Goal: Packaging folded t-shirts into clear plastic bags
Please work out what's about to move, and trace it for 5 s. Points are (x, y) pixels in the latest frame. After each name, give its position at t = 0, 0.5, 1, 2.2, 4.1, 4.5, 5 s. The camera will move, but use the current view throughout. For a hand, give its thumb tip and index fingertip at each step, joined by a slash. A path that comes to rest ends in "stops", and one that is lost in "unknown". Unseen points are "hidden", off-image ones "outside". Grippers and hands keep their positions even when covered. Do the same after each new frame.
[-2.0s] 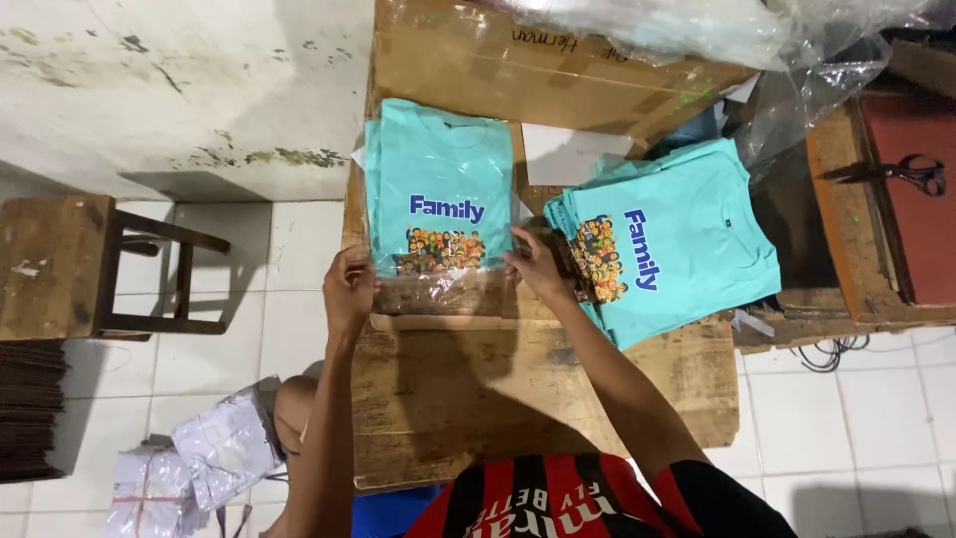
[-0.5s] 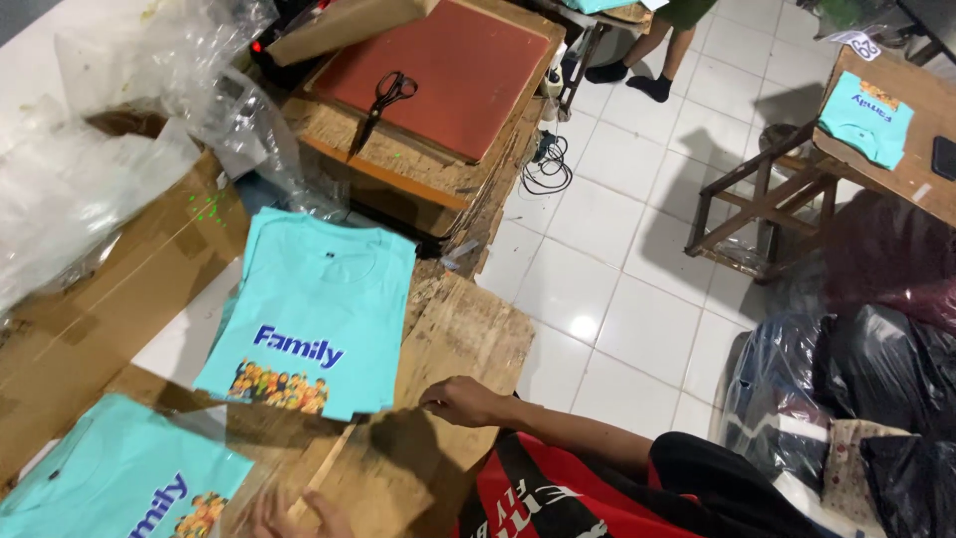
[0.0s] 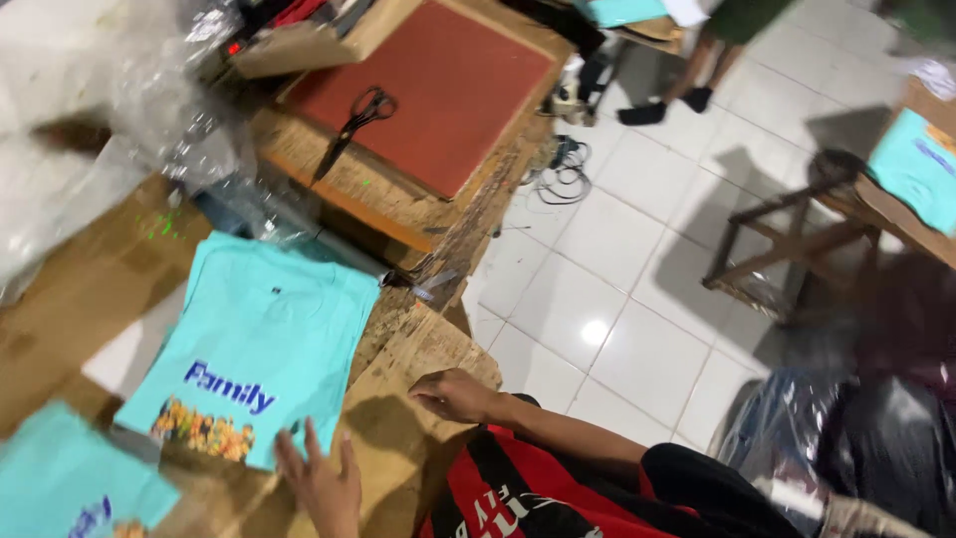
folded turquoise Family t-shirt: (251, 356) (251, 356) (256, 345) (317, 391) (425, 411) stops
left hand: (345, 437)/(306, 418) (344, 495)/(315, 489) outside/(300, 534) (297, 481)/(297, 481) outside outside outside/(299, 536)
right hand: (418, 399)/(409, 398) (353, 398)/(338, 398) (241, 476)/(207, 437) (365, 396)/(386, 397) outside (1, 245)/outside unknown

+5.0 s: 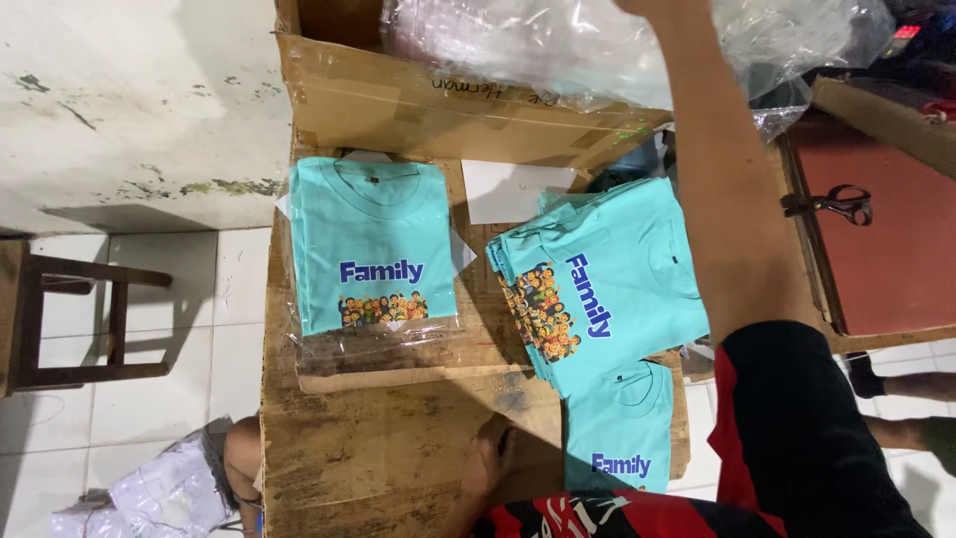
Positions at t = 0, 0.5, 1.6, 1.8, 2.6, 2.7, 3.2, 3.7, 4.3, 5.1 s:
folded turquoise Family t-shirt: (620, 430) (620, 430) (620, 430) (620, 430) (620, 430) (620, 430) (620, 430) (609, 421) (603, 439) (587, 423)
clear plastic bag: (561, 64) (655, 104) (546, 459) (539, 470) (488, 327) (459, 344) (424, 347) (445, 385) stops
left hand: (515, 432)/(516, 428) (496, 351)/(534, 348) (592, 526)/(584, 526) (562, 532)/(561, 537) (499, 533)/(495, 528) (487, 520)/(484, 515) (501, 466)/(497, 466) (584, 501)/(567, 478) (597, 472)/(582, 479) (582, 467)/(549, 451)

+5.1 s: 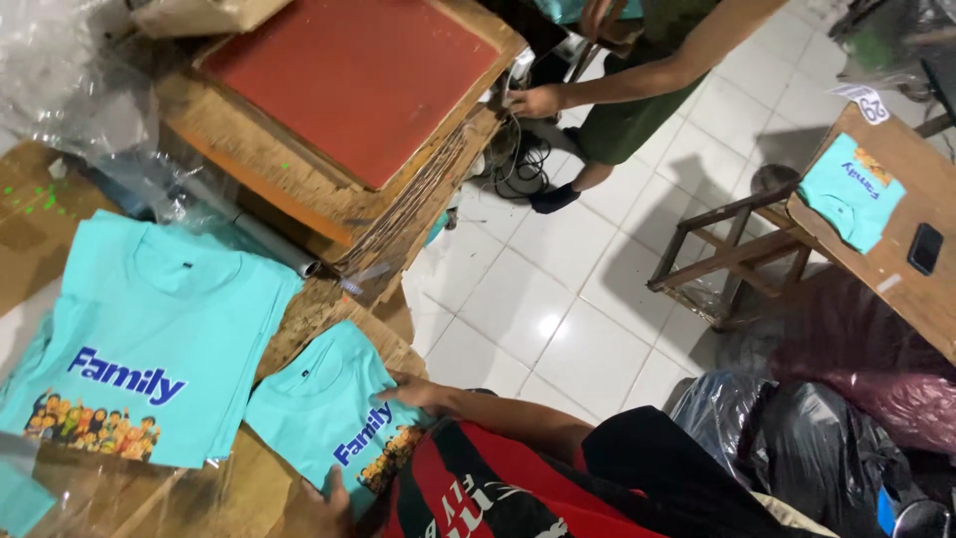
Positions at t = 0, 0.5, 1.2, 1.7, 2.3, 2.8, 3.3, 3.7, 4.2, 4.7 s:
folded turquoise Family t-shirt: (338, 414) (341, 410) (337, 412) (339, 411) (337, 412) (344, 416) (323, 407) (336, 392) (324, 460) outside
clear plastic bag: (157, 501) (157, 501) (157, 501) (157, 501) (157, 501) (157, 501) (157, 501) (157, 501) outside outside
left hand: (336, 463)/(314, 474) (334, 459)/(303, 473) (333, 464)/(319, 460) (336, 464)/(323, 466) (331, 467)/(322, 471) (332, 467)/(310, 464) (358, 453)/(322, 443) (322, 500)/(310, 477) outside outside
right hand: (373, 396)/(378, 374) (376, 390)/(377, 378) (373, 389)/(379, 383) (374, 393)/(375, 398) (373, 395)/(372, 398) (371, 401)/(369, 391) (293, 453)/(335, 387) (348, 421)/(352, 387) (350, 482)/(328, 458) outside

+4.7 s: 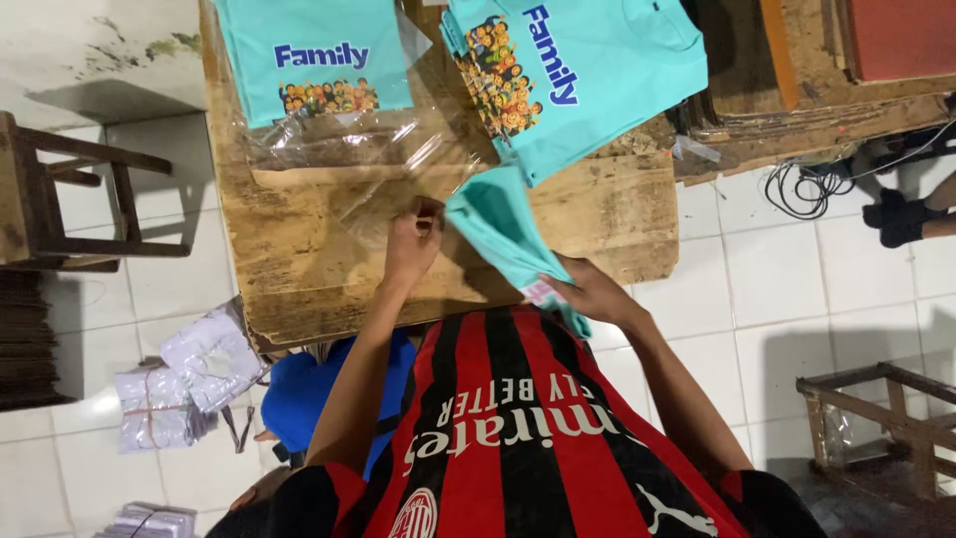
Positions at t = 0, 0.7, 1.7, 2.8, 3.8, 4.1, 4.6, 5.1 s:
folded turquoise Family t-shirt: (512, 242) (483, 233) (473, 220) (464, 231) (438, 223) (425, 221) (433, 224) (434, 216)
clear plastic bag: (403, 187) (397, 179) (424, 207) (439, 227) (417, 229) (422, 225) (431, 224) (431, 218)
left hand: (436, 219)/(439, 210) (456, 208)/(457, 204) (455, 231)/(382, 220) (493, 259)/(455, 245) (447, 250)/(419, 254) (472, 256)/(443, 255) (451, 259)/(429, 266) (443, 272)/(419, 271)
right hand: (547, 278)/(531, 259) (506, 261)/(494, 235) (498, 255)/(500, 227) (484, 273)/(483, 227) (495, 232)/(480, 222) (485, 230)/(466, 220) (453, 278)/(441, 238) (474, 283)/(458, 263)

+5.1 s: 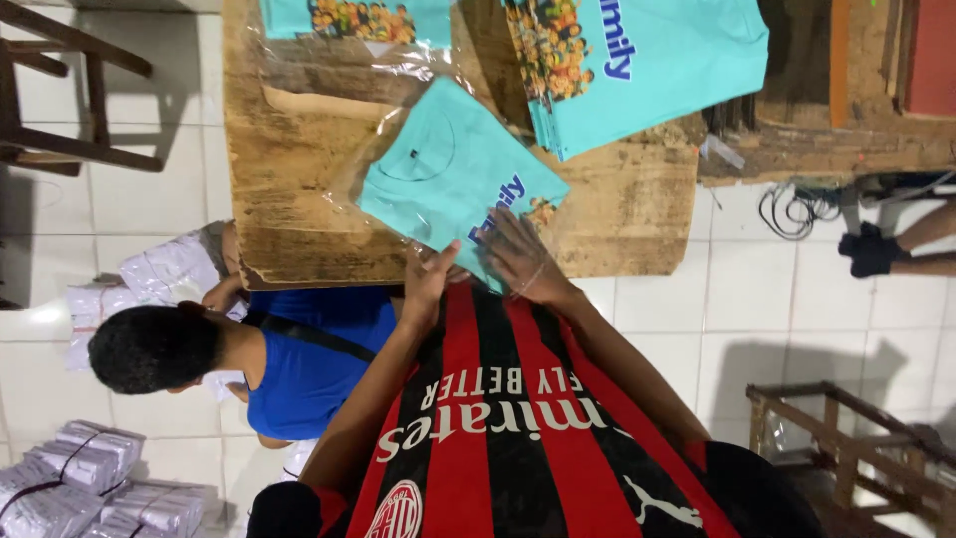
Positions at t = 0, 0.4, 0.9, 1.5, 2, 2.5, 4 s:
folded turquoise Family t-shirt: (456, 182) (459, 186) (469, 219) (483, 180) outside outside outside
clear plastic bag: (448, 182) (453, 187) (465, 220) (479, 182) outside outside outside
left hand: (459, 242)/(430, 237) (462, 255)/(441, 252) (465, 286)/(423, 278) (375, 140)/(375, 142) outside (314, 5)/outside (546, 213)/(542, 179)
right hand: (486, 259)/(473, 236) (561, 198)/(568, 178) (559, 223)/(569, 228) (610, 67)/(583, 72) outside (365, 34)/outside (648, 216)/(635, 206)

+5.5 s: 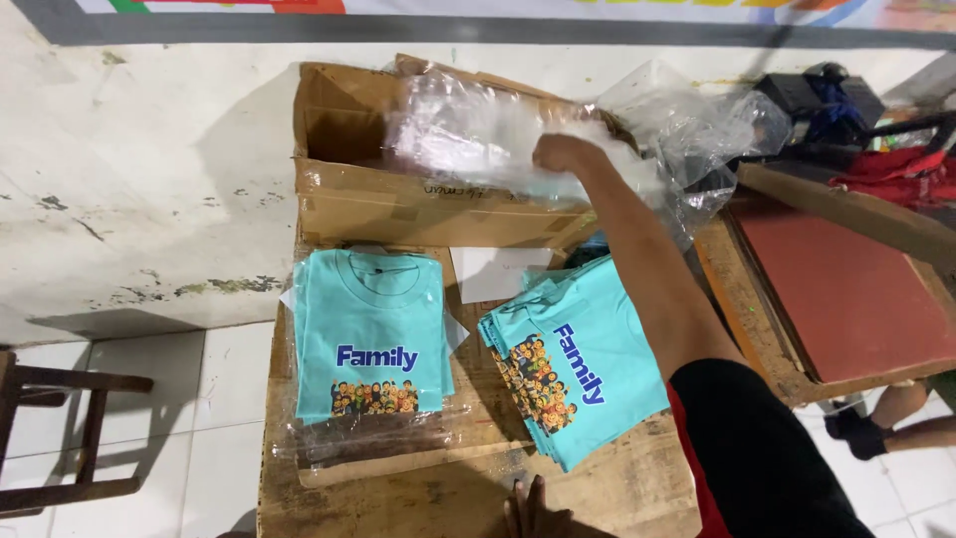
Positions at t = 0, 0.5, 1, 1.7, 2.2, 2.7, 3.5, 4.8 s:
clear plastic bag: (485, 142) (521, 140) (584, 238) outside outside (538, 441) (501, 466) outside
right hand: (541, 164)/(540, 165) (564, 61)/(571, 76) (682, 246)/(695, 260) outside outside outside/(588, 529) (561, 509)/(546, 485) (547, 420)/(567, 387)

